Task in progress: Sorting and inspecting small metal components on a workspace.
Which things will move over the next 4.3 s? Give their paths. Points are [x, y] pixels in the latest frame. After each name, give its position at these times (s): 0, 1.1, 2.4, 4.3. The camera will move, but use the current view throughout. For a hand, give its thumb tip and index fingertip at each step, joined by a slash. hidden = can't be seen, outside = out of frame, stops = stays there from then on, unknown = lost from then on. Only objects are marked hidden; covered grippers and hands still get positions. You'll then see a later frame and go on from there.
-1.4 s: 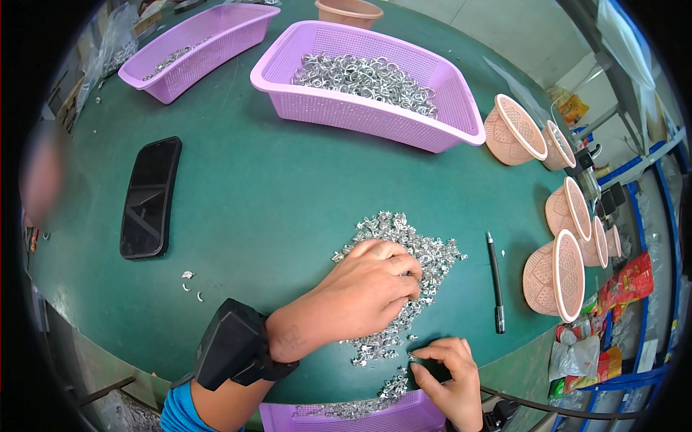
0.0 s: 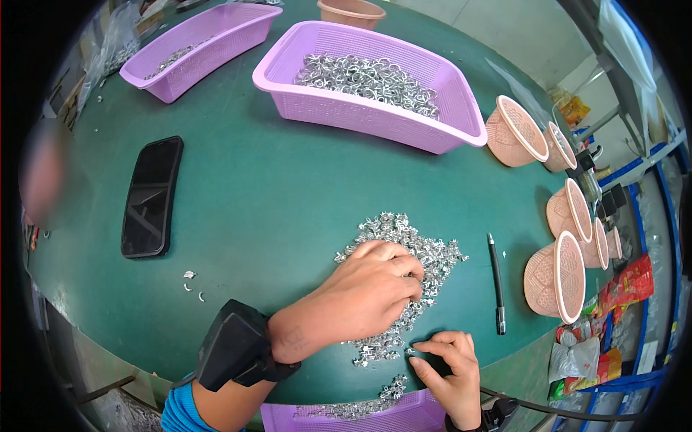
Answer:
small silver metal part: [410, 351] [405, 357] [397, 378] hidden
right hand: [412, 363]/[418, 347] [419, 367]/[421, 355] [416, 377]/[406, 371] [412, 363]/[414, 349]

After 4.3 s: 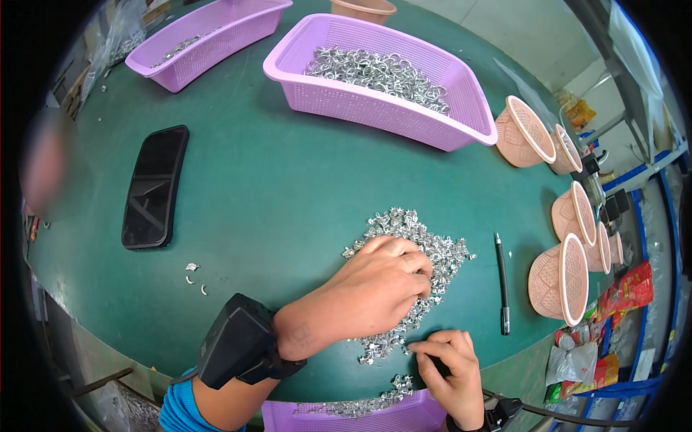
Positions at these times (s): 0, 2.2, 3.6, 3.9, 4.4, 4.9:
small silver metal part: hidden hidden [418, 342] [418, 342] [407, 359] hidden
right hand: [416, 361]/[419, 348] [426, 350]/[428, 331] [419, 368]/[416, 357] [419, 356]/[422, 347] [427, 362]/[417, 354] [421, 340]/[422, 325]

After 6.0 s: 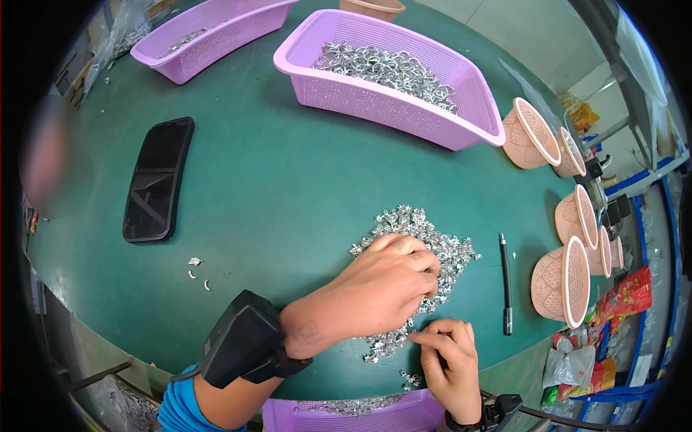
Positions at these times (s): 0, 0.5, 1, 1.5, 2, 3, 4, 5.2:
small silver metal part: [409, 337] [419, 345] [412, 353] hidden hidden hidden hidden hidden
right hand: [423, 349]/[415, 333] [419, 357]/[426, 343] [425, 364]/[425, 353] [422, 360]/[418, 351] [430, 366]/[417, 360] [413, 363]/[417, 349] [418, 372]/[424, 360] [417, 397]/[407, 391]

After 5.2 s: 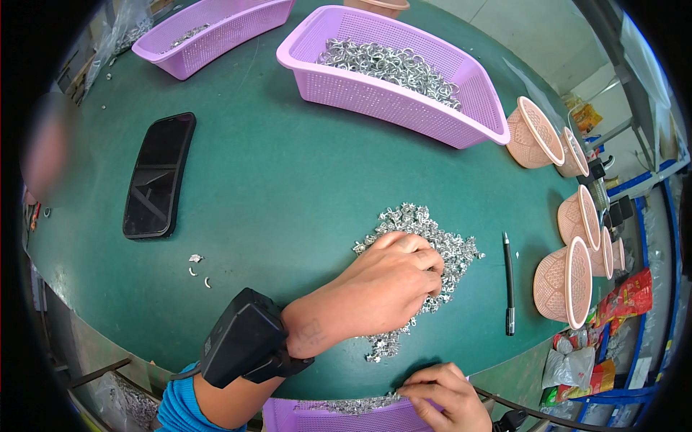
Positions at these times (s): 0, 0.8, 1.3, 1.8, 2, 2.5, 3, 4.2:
small silver metal part: hidden hidden hidden hidden [392, 357] [413, 372] [407, 373] [397, 384]
right hand: [419, 398]/[409, 391] [404, 389]/[408, 379] [410, 374]/[415, 365] [404, 377]/[409, 363] [397, 366]/[400, 354] [425, 382]/[428, 376] [419, 378]/[420, 371] [412, 391]/[414, 382]

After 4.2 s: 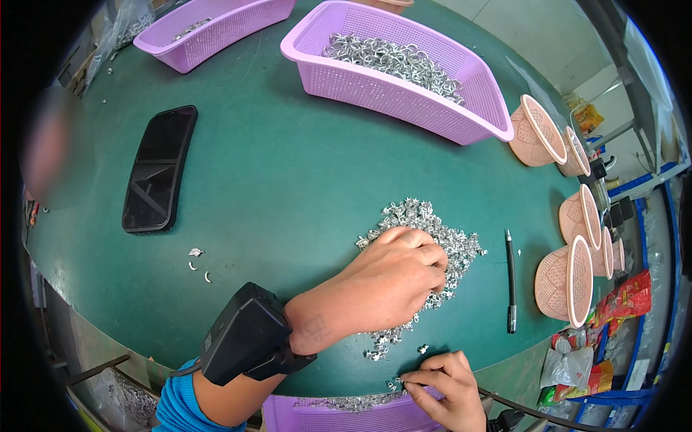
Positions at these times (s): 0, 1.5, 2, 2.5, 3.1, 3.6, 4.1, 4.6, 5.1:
small silver metal part: [423, 349] [412, 368] [404, 377] hidden hidden hidden hidden hidden hidden
small silver metal part: hidden hidden hidden [371, 357] [417, 351] [415, 361] [410, 357] [410, 357] hidden
right hand: [412, 387]/[414, 379] [418, 378]/[422, 364] [423, 380]/[415, 370] [382, 370]/[385, 358] [411, 365]/[418, 349] [420, 372]/[424, 365] [424, 366]/[424, 357] [421, 371]/[415, 366] [413, 366]/[424, 357]

